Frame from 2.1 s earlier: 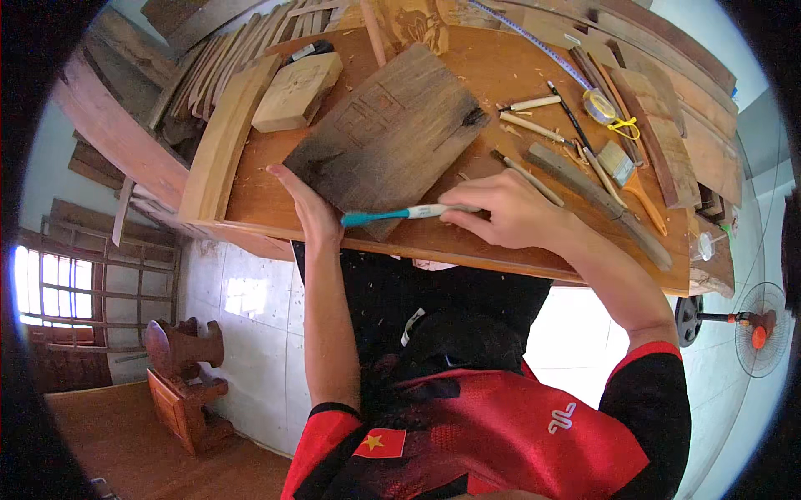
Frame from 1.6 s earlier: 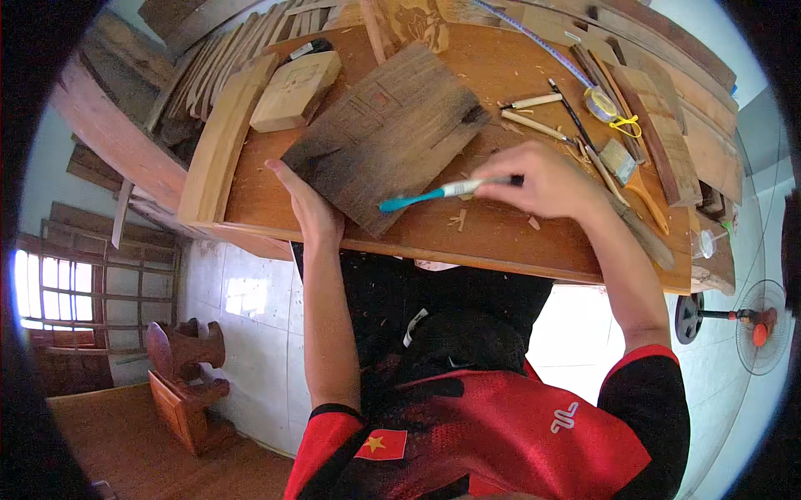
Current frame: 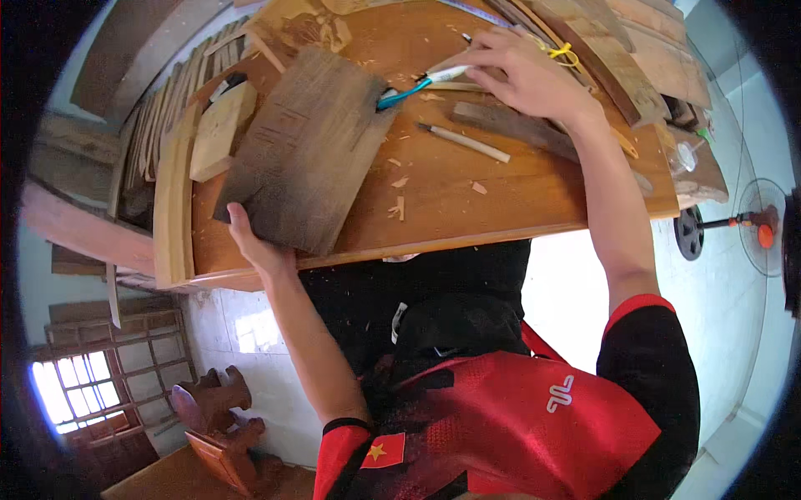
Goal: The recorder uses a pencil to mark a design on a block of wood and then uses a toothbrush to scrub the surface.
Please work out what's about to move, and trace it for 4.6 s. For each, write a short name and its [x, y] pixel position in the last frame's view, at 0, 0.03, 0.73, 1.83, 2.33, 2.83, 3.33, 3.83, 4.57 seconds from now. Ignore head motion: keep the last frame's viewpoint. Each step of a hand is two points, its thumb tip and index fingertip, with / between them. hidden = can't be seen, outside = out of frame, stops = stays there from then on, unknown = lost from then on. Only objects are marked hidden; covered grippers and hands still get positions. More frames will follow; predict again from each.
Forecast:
dark carved wooden board: [304, 147] [307, 146] [334, 150] [338, 148] [332, 154] stops
teal and white toothbrush: [428, 80] [429, 78] [455, 90] [485, 43] [431, 85] [429, 106] [449, 94] [447, 62] [451, 85]
left hand: [209, 215]/[234, 180] [215, 208]/[237, 178] [253, 225]/[253, 185] [251, 214]/[256, 182] [246, 208]/[259, 178] [240, 211]/[255, 179] [239, 210]/[256, 177] [211, 228]/[243, 184] [217, 219]/[253, 174]
right hand: [475, 76]/[462, 63] [475, 72]/[460, 59] [477, 72]/[467, 62] [517, 46]/[508, 34] [472, 72]/[456, 66] [463, 83]/[450, 76] [473, 87]/[468, 75] [474, 70]/[469, 59] [476, 74]/[471, 62]

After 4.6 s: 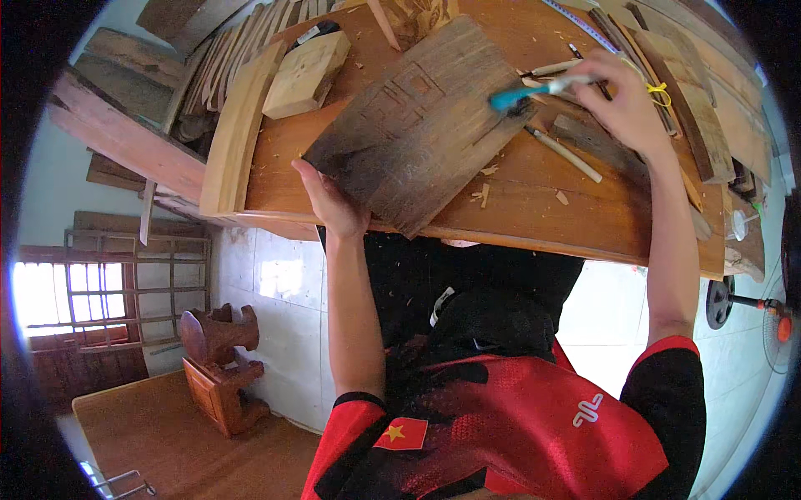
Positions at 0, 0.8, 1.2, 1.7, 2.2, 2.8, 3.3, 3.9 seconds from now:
teal and white toothbrush: [548, 89] [541, 82] [550, 62] [549, 58] [550, 71] [554, 69] [540, 98] [547, 68]

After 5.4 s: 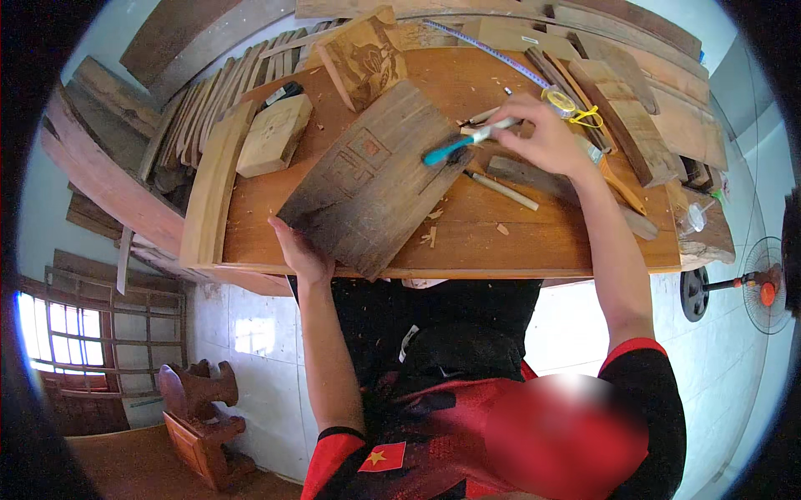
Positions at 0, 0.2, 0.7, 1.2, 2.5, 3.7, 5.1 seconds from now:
teal and white toothbrush: [472, 139] [474, 143] [447, 161] [420, 152] [409, 184] [402, 198] [434, 157]
left hand: [263, 217]/[291, 187] [262, 219]/[292, 188] [263, 221]/[294, 189] [267, 216]/[308, 183] [286, 218]/[322, 183] [267, 193]/[313, 172] [269, 197]/[308, 170]
right hand: [498, 133]/[495, 123] [501, 132]/[498, 121] [481, 153]/[475, 141] [448, 169]/[439, 150] [437, 207]/[414, 189] [430, 213]/[410, 200] [456, 167]/[446, 155]

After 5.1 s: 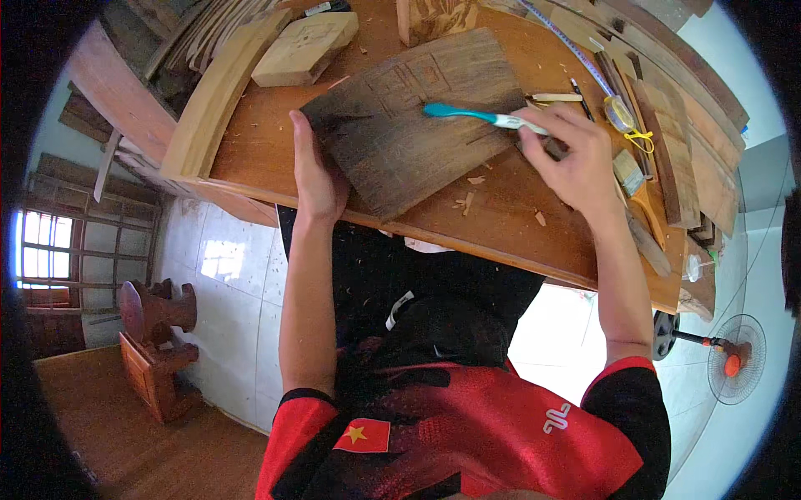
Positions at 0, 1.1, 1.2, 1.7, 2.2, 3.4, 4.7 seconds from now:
teal and white toothbrush: [496, 119] [505, 92] [440, 151] [449, 139] [512, 91] [457, 135] [439, 148]
right hand: [516, 138]/[510, 121] [521, 125]/[514, 111] [483, 165]/[473, 152] [487, 153]/[477, 136] [526, 122]/[522, 108] [496, 151]/[487, 134] [479, 163]/[471, 141]

